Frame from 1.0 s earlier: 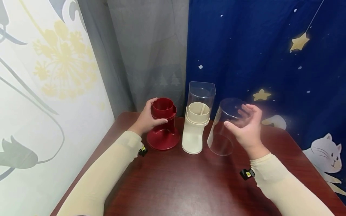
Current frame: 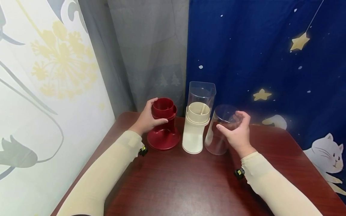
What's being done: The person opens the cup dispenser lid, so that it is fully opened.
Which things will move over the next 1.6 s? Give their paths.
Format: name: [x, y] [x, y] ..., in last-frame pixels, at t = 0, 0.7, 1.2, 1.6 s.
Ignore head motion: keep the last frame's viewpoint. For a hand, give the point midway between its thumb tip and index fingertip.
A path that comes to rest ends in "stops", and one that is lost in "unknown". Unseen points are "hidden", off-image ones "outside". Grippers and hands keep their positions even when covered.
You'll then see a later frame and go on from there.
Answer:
right hand: [226, 119] [226, 119] [231, 113] [237, 104]

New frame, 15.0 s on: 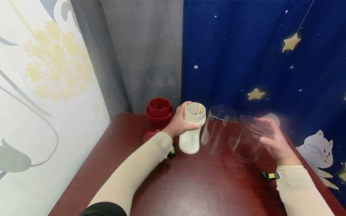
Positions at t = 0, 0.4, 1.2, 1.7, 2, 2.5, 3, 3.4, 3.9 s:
short D-shaped clear dispenser lid: [250, 139] [248, 139] [240, 138] stops
right hand: [256, 128] [254, 129] [245, 127] [244, 126] [246, 123] [245, 124] [245, 127] [245, 127] [249, 123]

